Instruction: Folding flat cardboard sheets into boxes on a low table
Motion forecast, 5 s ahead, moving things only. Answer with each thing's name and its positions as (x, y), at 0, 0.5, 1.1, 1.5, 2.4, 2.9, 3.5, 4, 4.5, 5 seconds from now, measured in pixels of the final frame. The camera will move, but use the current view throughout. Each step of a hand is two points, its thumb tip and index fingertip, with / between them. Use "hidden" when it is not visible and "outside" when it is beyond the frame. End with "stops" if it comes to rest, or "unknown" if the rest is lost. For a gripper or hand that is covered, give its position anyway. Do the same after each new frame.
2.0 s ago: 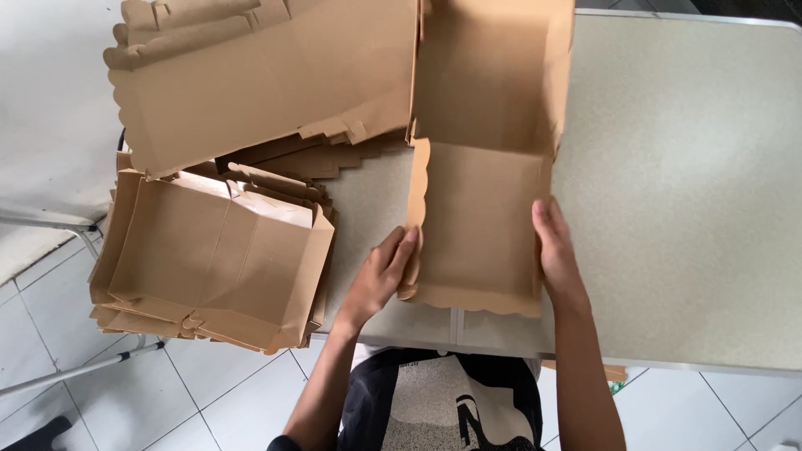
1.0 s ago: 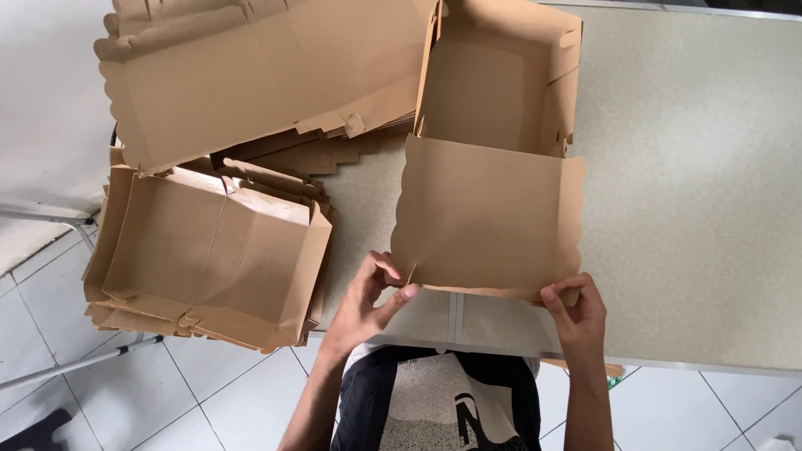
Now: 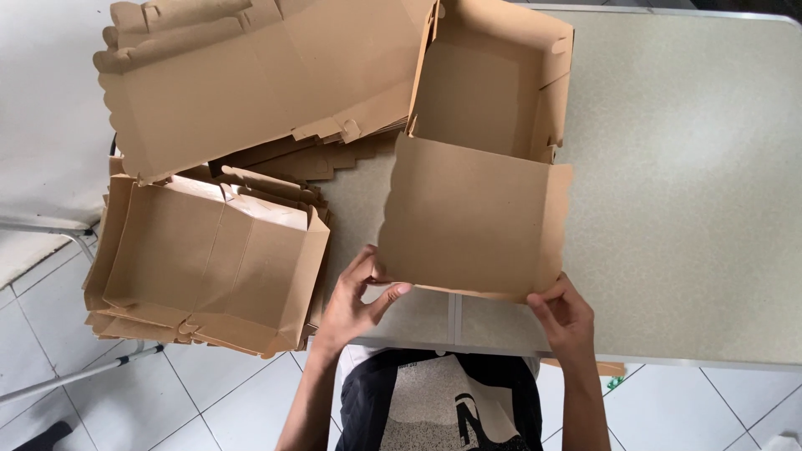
brown cardboard box with scalloped lid: (482, 150) (481, 153) (504, 151) (501, 156) (502, 164) (473, 167) (468, 162) (472, 160) (473, 161) (469, 168)
left hand: (408, 288)/(373, 293) (433, 277)/(434, 301) (439, 250)/(439, 303) (443, 271)/(443, 324) (461, 286)/(450, 346) (445, 301)/(443, 342) (411, 283)/(414, 304) (406, 302)/(394, 272) (390, 272)/(378, 286) (555, 324)/(522, 305)
right hand: (532, 299)/(543, 311) (493, 284)/(487, 282) (497, 279)/(477, 321) (472, 276)/(464, 325) (512, 281)/(503, 312) (512, 287)/(526, 331) (534, 279)/(537, 308) (560, 270)/(531, 269) (575, 283)/(544, 278) (555, 285)/(552, 307)

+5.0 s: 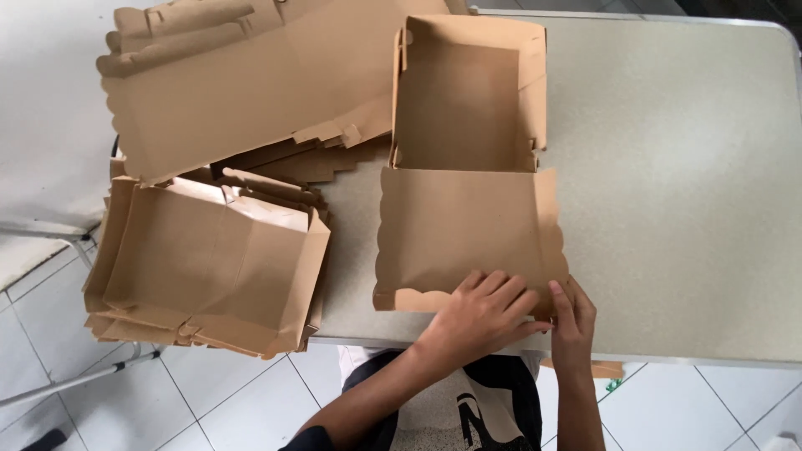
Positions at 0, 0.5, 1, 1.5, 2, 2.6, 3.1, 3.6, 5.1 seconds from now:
brown cardboard box with scalloped lid: (467, 169) (467, 171) (461, 169) (466, 171) (469, 179) (476, 174) (478, 173) (482, 176) (480, 182)
left hand: (553, 321)/(520, 303) (567, 312)/(525, 321) (491, 306)/(504, 318) (384, 274)/(365, 257) (389, 295)/(389, 295) (405, 297)/(406, 307) (415, 310)/(418, 315) (427, 320)/(424, 321) (423, 318)/(414, 320)
right hand: (553, 284)/(551, 305) (565, 298)/(569, 319) (546, 292)/(545, 315) (533, 296)/(544, 296) (401, 333)/(406, 308) (414, 320)/(430, 325) (425, 312)/(424, 303) (432, 319)/(429, 304) (424, 312)/(426, 308)

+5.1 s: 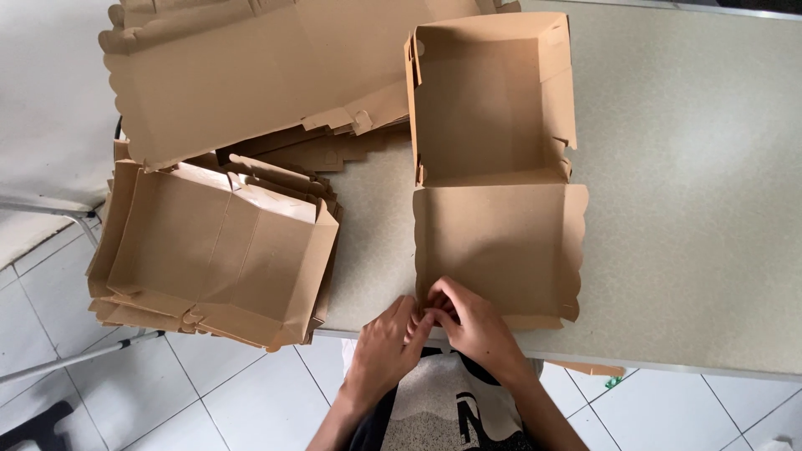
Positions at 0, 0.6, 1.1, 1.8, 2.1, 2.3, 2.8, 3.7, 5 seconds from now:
brown cardboard box with scalloped lid: (495, 179) (486, 185) (485, 243) (490, 212) (480, 236) (482, 237) (485, 228) (507, 267) (476, 232)
left hand: (430, 318)/(420, 318) (400, 317)/(385, 329) (383, 383)/(378, 365) (398, 268)/(393, 258) (391, 254)/(385, 250) (408, 221)/(391, 188) (431, 190)/(422, 158) (436, 317)/(400, 202) (378, 256)/(421, 223)
right hand: (431, 311)/(434, 307) (566, 298)/(555, 275) (609, 307)/(596, 293) (546, 282)/(565, 262) (575, 266)/(566, 286) (568, 236)/(586, 209) (530, 198)/(556, 175) (561, 329)/(674, 214) (576, 334)/(586, 293)

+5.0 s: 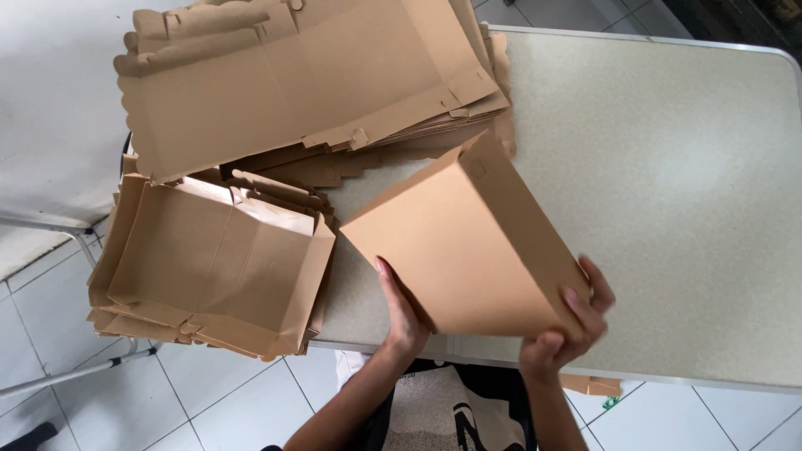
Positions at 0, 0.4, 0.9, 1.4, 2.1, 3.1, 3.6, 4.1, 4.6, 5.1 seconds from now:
brown cardboard box with scalloped lid: (466, 242) (474, 234) (537, 269) (496, 283) (492, 254) (492, 276) (473, 275) (486, 301) (488, 262) (457, 227)
left hand: (373, 266)/(415, 235) (382, 255)/(433, 230) (306, 258)/(336, 200) (407, 281)/(433, 228) (417, 278)/(395, 223) (418, 334)/(394, 207) (403, 277)/(402, 272) (404, 339)/(380, 222) (430, 301)/(406, 247) (389, 243)/(359, 203)
right hand: (559, 335)/(569, 297) (561, 338)/(573, 313) (663, 343)/(673, 319) (548, 338)/(597, 294) (500, 306)/(521, 264) (544, 326)/(574, 254) (495, 334)/(506, 280) (486, 335)/(508, 277) (498, 316)/(487, 273) (551, 294)/(567, 240)

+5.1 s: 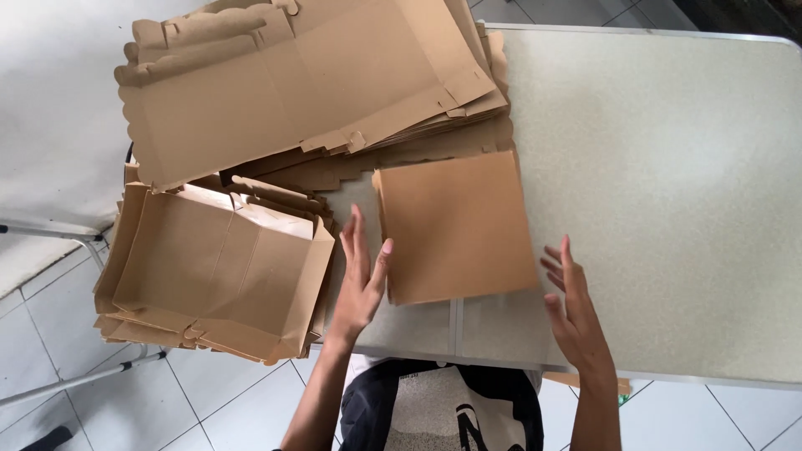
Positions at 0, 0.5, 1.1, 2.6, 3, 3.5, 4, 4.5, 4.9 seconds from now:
brown cardboard box with scalloped lid: (455, 228) (464, 223) (469, 230) (478, 243) (477, 246) (514, 250) (495, 253) (503, 214) (549, 225)
left hand: (386, 246)/(356, 206) (401, 257)/(390, 220) (417, 302)/(409, 249) (395, 293)/(371, 219) (383, 245)/(385, 201) (350, 272)/(354, 196) (424, 283)/(381, 213) (438, 279)/(434, 231) (448, 274)/(454, 238)
right hand: (551, 293)/(567, 238) (503, 295)/(539, 236) (537, 300)/(530, 260) (518, 304)/(534, 243) (494, 318)/(519, 265) (571, 311)/(649, 228) (492, 306)/(513, 278) (494, 298)/(518, 257) (460, 296)/(488, 239)

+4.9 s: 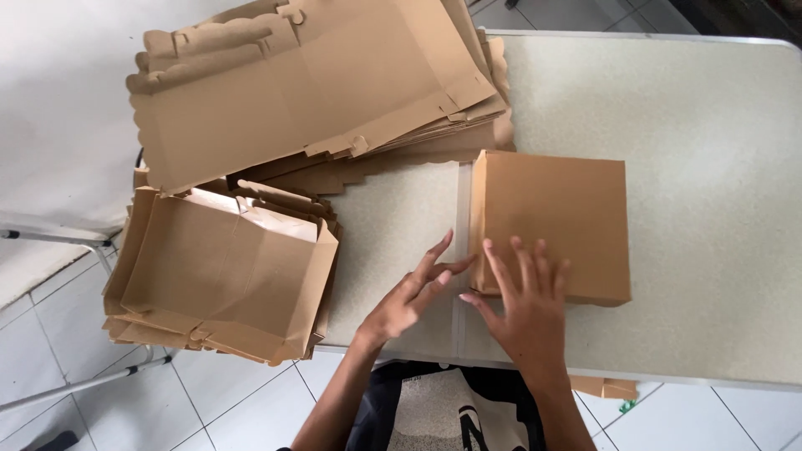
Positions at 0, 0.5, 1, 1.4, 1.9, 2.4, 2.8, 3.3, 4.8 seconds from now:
brown cardboard box with scalloped lid: (551, 228) (612, 188) (590, 81) (593, 69) stops
flat die-cut cardboard sheet: (305, 86) (305, 86) (305, 86) (305, 86) (305, 86) (305, 84) (305, 80) (306, 77) (451, 238)
left hand: (451, 276)/(457, 241) (447, 277)/(463, 277) (449, 275)/(463, 278) (450, 273)/(465, 277) (448, 267)/(450, 267) (394, 149)/(390, 131) (380, 135)/(381, 132) (378, 124)/(384, 124) (463, 339)/(495, 314)
right hand: (463, 299)/(491, 242) (523, 239)/(551, 193) (515, 136)/(533, 86) (511, 135)/(534, 84) (456, 239)/(452, 204) (461, 235)/(456, 203) (461, 232)/(456, 203) (462, 230)/(456, 203) (608, 245)/(622, 228)

